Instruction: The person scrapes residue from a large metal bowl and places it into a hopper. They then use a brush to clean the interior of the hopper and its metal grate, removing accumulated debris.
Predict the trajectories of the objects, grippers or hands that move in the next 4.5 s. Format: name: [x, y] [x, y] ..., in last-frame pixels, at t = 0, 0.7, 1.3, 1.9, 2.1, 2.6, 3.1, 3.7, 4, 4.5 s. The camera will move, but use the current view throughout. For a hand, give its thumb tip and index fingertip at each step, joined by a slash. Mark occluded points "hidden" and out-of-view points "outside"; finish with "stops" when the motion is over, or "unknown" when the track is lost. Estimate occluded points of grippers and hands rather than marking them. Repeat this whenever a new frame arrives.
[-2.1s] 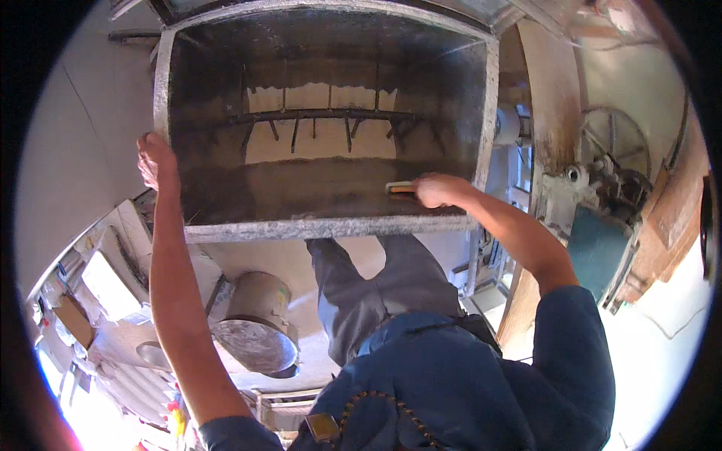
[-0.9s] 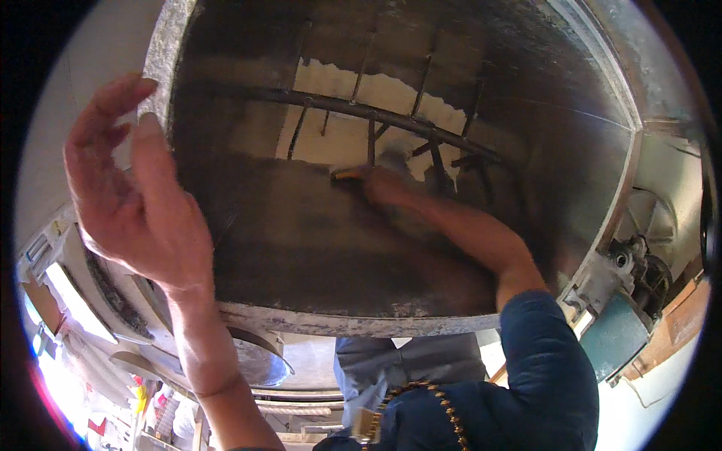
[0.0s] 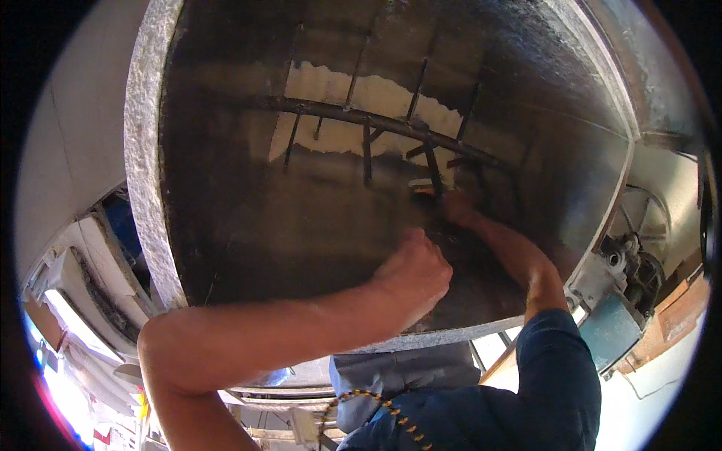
orange-handled brush: [425, 192] [364, 80] [333, 86] [312, 91] [329, 75] [368, 93] [378, 96] [370, 75] [355, 76] [369, 63]
left hand: [416, 282]/[422, 266] [518, 255]/[546, 219] [534, 126]/[531, 66] [522, 140]/[523, 90] [523, 149]/[528, 99] [514, 187]/[518, 150] [501, 191]/[505, 157] [490, 196]/[492, 179] [490, 193]/[487, 177] [506, 185]/[498, 163]
right hand: [433, 209]/[436, 205] [389, 108]/[392, 115] [324, 84]/[330, 84] [331, 90]/[335, 90] [360, 78]/[359, 75] [397, 92]/[401, 90] [400, 89]/[402, 89] [390, 78]/[388, 72] [371, 65]/[372, 61] [403, 73]/[391, 66]

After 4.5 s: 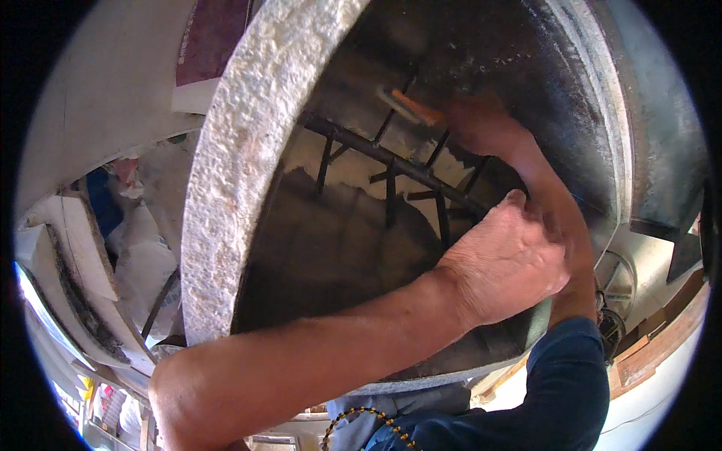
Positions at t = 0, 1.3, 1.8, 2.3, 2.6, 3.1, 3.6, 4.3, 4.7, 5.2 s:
orange-handled brush: [413, 108] [446, 151] [424, 155] [434, 145] [446, 162] [444, 156] [401, 150] [453, 199] [460, 180] [427, 217]
left hand: [538, 267]/[535, 249] [434, 289]/[446, 271] [438, 283]/[445, 264] [438, 279]/[449, 259] [439, 280]/[443, 260] [436, 283]/[443, 262] [438, 291]/[441, 266] [438, 287]/[447, 269] [444, 290]/[449, 277] [464, 327]/[460, 326]
right hand: [443, 128]/[433, 117] [468, 170]/[467, 159] [439, 160]/[435, 154] [450, 149]/[444, 139] [445, 149]/[447, 141] [441, 160]/[452, 148] [433, 152]/[432, 143] [448, 228]/[440, 226] [458, 206]/[452, 208] [445, 246]/[444, 235]

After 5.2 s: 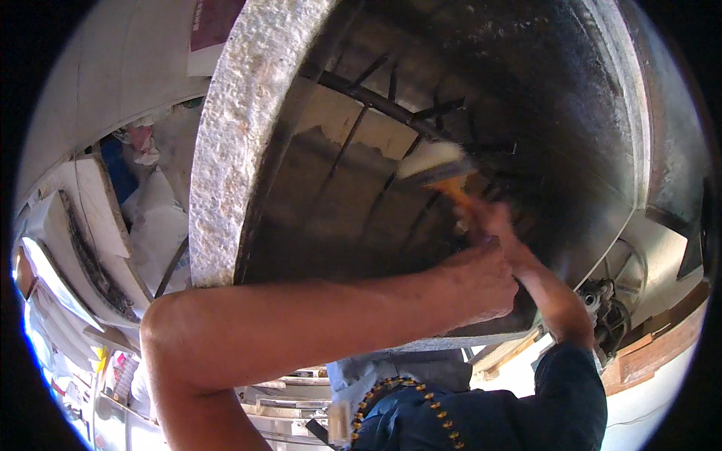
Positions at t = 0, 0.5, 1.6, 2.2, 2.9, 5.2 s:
orange-handled brush: [444, 177] [353, 108] [366, 144] [352, 73] [353, 72] [359, 109]
left hand: [476, 290]/[472, 288] [472, 267]/[466, 261] [459, 256]/[462, 235] [468, 249]/[478, 224] [441, 229]/[448, 201] unknown
right hand: [461, 208]/[461, 197] [360, 121]/[358, 132] [367, 166]/[365, 157] [356, 105]/[357, 97] [344, 109]/[347, 109] [365, 117]/[368, 120]

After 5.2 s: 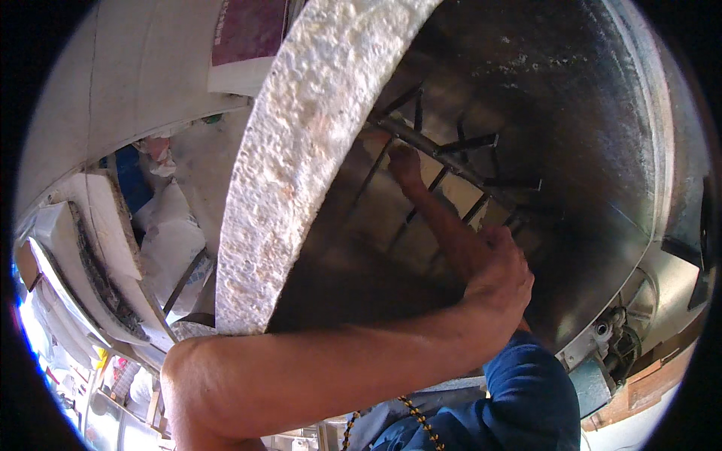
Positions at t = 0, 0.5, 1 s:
right hand: [387, 145]/[390, 147] [394, 174]/[396, 171] [401, 176]/[399, 164]

